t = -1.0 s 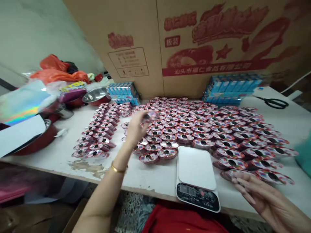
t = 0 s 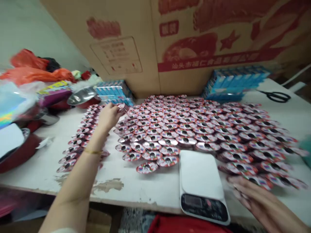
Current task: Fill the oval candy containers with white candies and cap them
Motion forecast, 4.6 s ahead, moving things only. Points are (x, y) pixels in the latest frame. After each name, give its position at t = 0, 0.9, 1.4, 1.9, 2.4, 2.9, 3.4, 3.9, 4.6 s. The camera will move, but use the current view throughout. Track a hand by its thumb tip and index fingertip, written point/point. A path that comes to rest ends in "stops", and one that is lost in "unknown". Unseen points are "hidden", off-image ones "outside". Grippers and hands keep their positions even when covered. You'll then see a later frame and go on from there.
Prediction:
oval red candy container: hidden (204, 166) (204, 166) (204, 166) (204, 166) (204, 166) (208, 168) (183, 154) (99, 141)
handful of white candies: (238, 192) (261, 214) (225, 174) (235, 177) (246, 180) (246, 203) (230, 204) (245, 215) (231, 211)
left hand: (123, 113)/(121, 113) (178, 186)/(178, 177) (167, 186)/(167, 180) (167, 186)/(167, 180) (167, 185)/(167, 180) (190, 184)/(192, 176) (213, 180)/(211, 174) (182, 162)/(186, 149) (101, 147)/(104, 139)
right hand: (236, 183)/(230, 178) (264, 211)/(250, 200) (223, 175)/(220, 175) (210, 167)/(202, 165) (254, 178)/(247, 173) (249, 198)/(242, 198) (231, 187)/(216, 189) (244, 206)/(233, 197) (227, 205)/(223, 194)

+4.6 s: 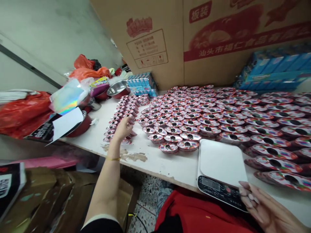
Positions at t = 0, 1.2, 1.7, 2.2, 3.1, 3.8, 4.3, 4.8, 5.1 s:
handful of white candies: (252, 197) (272, 215) hidden hidden hidden hidden hidden hidden hidden
left hand: (132, 125)/(134, 120) (228, 162)/(227, 147) (183, 165)/(183, 162) (185, 166)/(185, 162) (223, 165)/(232, 155) unknown
right hand: (248, 190)/(244, 182) (267, 196)/(264, 206) (265, 186)/(264, 195) (231, 149)/(233, 152) outside outside outside (229, 153)/(222, 151) (235, 149)/(233, 153)

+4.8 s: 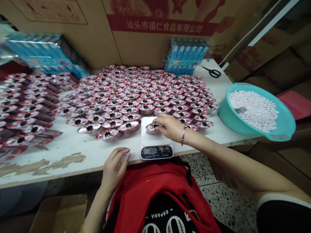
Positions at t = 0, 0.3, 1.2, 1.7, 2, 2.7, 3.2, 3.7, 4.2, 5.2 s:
oval red candy container: (154, 128) (154, 128) (154, 128) (154, 128) (154, 128) (158, 129) (57, 141) (36, 138) hidden hidden
oval red candy container: hidden hidden hidden hidden hidden hidden hidden hidden (130, 118) (155, 127)
handful of white candies: hidden hidden hidden (179, 129) (170, 126) (178, 140) (180, 145) (171, 145) (173, 145) hidden
left hand: (128, 155)/(131, 152) (128, 153)/(131, 150) (130, 151)/(132, 148) (130, 149)/(133, 147) (133, 148)/(134, 147) (156, 134)/(157, 123) (60, 141)/(57, 132) (47, 134)/(38, 134) (131, 121)/(125, 118) (121, 149)/(122, 148)
right hand: (157, 126)/(152, 126) (159, 121)/(158, 124) (159, 125)/(151, 122) (179, 128)/(178, 125) (171, 126)/(168, 125) (178, 133)/(174, 132) (177, 137)/(176, 135) (173, 143)/(172, 137) (171, 143)/(170, 142) (155, 120)/(156, 120)

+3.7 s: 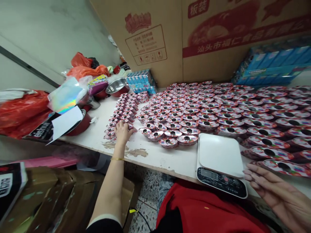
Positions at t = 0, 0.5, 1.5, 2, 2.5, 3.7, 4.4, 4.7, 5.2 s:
oval red candy container: hidden (198, 130) (222, 144) (222, 144) (222, 144) (222, 144) (222, 144) (222, 144) (234, 151)
handful of white candies: (250, 176) (259, 178) hidden hidden hidden hidden hidden hidden hidden
handful of white candies: hidden hidden hidden hidden hidden hidden (254, 143) (245, 146) (238, 169)
left hand: (133, 128)/(130, 127) (202, 133)/(196, 129) (179, 155)/(178, 154) (180, 155)/(179, 155) (180, 155)/(179, 154) (180, 156)/(179, 155) (180, 156)/(180, 155) (194, 159)/(191, 148) (230, 155)/(236, 150)
right hand: (257, 176)/(251, 166) (258, 175)/(250, 171) (228, 138)/(228, 138) unknown

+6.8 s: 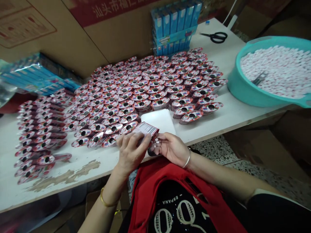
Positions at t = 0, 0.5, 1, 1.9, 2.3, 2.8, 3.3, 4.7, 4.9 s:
oval red candy container: (146, 133) (148, 133) (102, 161) (44, 167) hidden hidden hidden hidden hidden
oval red candy container: hidden hidden hidden hidden (46, 157) (154, 121) stops
handful of white candies: (157, 143) (159, 141) (162, 155) (150, 166) (154, 152) (178, 142) (182, 141) hidden hidden
left hand: (146, 141)/(151, 136) (146, 141)/(148, 134) (108, 163)/(99, 157) (55, 159)/(41, 163) (57, 160)/(48, 161) (168, 125)/(153, 124) (162, 125)/(156, 124) (129, 148)/(129, 146) (129, 148)/(129, 146)
right hand: (159, 137)/(156, 138) (159, 136)/(156, 137) (160, 151)/(156, 150) (143, 165)/(145, 156) (150, 156)/(149, 148) (174, 142)/(171, 139) (179, 139)/(176, 138) (154, 126)/(153, 114) (159, 125)/(157, 118)

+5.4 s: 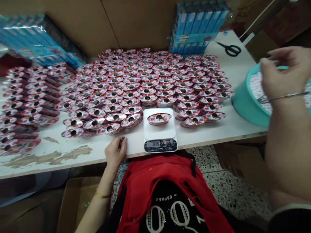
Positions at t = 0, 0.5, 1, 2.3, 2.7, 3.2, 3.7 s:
oval red candy container: (159, 118) (159, 118) (159, 118) (159, 118) (159, 118) (164, 123) (153, 125)
handful of white candies: hidden hidden (217, 90) (167, 119) (172, 122) (171, 138) (169, 136)
left hand: (126, 139)/(124, 138) (125, 139)/(123, 138) (125, 139)/(123, 138) (125, 141)/(125, 141) (128, 143)/(126, 138) (160, 125)/(162, 119) (152, 129)/(153, 122)
right hand: (251, 66)/(264, 59) (245, 89)/(243, 90) (218, 87)/(216, 86) (164, 117)/(166, 112) (169, 117)/(168, 114) (170, 128)/(167, 129) (167, 128)/(165, 129)

